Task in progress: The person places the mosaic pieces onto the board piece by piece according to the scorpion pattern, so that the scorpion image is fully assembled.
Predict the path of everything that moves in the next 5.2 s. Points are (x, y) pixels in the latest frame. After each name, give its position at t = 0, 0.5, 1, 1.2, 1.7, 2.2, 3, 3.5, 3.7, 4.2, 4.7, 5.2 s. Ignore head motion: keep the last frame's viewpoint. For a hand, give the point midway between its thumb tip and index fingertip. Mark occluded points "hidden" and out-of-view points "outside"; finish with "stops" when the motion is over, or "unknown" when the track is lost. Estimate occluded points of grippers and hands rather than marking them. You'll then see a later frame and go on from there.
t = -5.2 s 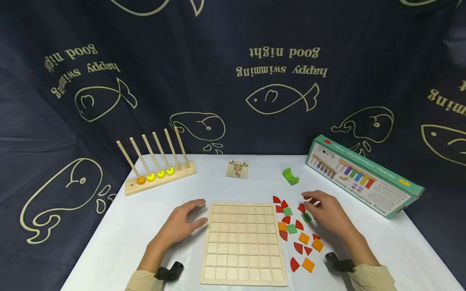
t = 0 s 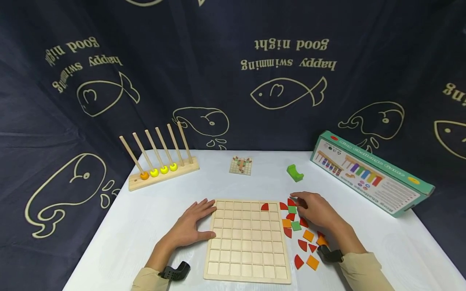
red quarter-circle tile: (291, 202) (289, 204) (292, 201) (292, 203) (285, 203) (275, 212) (273, 215) stops
right hand: (294, 204) (289, 205) (290, 205) (290, 206) (284, 207) (273, 217) (273, 217) (286, 213) (294, 213) stops

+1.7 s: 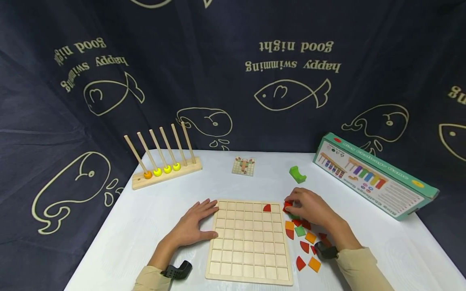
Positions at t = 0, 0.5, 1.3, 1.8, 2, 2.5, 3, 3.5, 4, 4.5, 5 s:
red quarter-circle tile: (288, 205) (277, 213) (276, 216) stops
green square tile: (295, 213) (295, 213) (295, 213) (295, 213) (295, 213) (295, 213) (294, 214) (295, 213) (284, 212) (274, 212) (267, 215)
right hand: (286, 209) (275, 218) (276, 218) (288, 214) (296, 214) (298, 217) (296, 217) (296, 216) (284, 214) (275, 215) (267, 217)

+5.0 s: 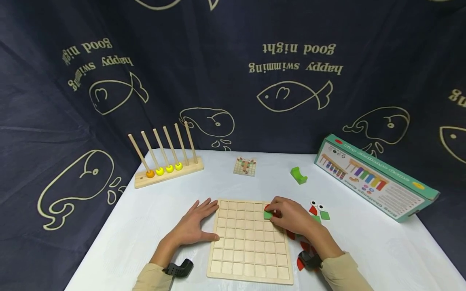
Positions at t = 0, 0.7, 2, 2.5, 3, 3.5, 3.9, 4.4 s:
red quarter-circle tile: (287, 209) (287, 209) (287, 209) (287, 209) (287, 210) (285, 208) (277, 208) (263, 211)
right hand: (268, 217) (271, 218) (295, 216) (287, 212) (286, 212) (284, 210) (276, 211) (263, 213)

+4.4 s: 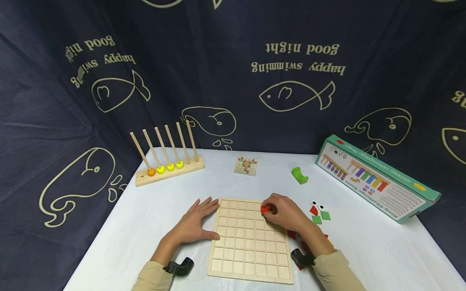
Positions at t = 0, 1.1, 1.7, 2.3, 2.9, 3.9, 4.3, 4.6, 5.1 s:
green square tile: (302, 232) (302, 232) (302, 232) (302, 232) (301, 231) (300, 231) (296, 229) (288, 228) (276, 223)
right hand: (264, 212) (259, 218) (276, 214) (292, 220) (301, 233) (300, 235) (295, 232) (287, 232) (276, 226)

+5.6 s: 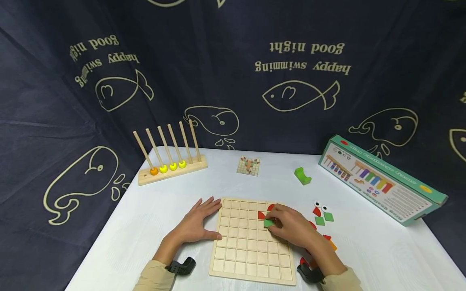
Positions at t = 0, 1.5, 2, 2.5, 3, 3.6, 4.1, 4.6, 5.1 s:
red quarter-circle tile: (299, 223) (299, 223) (299, 223) (301, 230) (301, 226) (306, 227) (298, 226) (283, 228) (267, 229)
right hand: (268, 226) (278, 221) (297, 223) (300, 231) (299, 230) (306, 231) (296, 229) (280, 233) (264, 233)

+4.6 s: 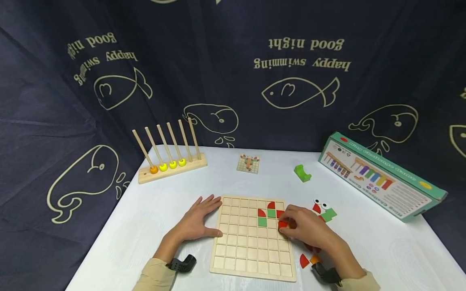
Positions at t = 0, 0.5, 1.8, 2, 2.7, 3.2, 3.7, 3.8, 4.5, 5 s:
red quarter-circle tile: (283, 225) (267, 227) (262, 231) stops
white eye tile with black dot: (325, 205) (325, 205) (325, 205) (325, 205) (325, 205) (321, 205) (321, 206) (320, 205) (303, 208) (297, 206)
right hand: (280, 230) (264, 230) (275, 222) (289, 212) (322, 208) (321, 208) (320, 208) (318, 207) (301, 211) (296, 209)

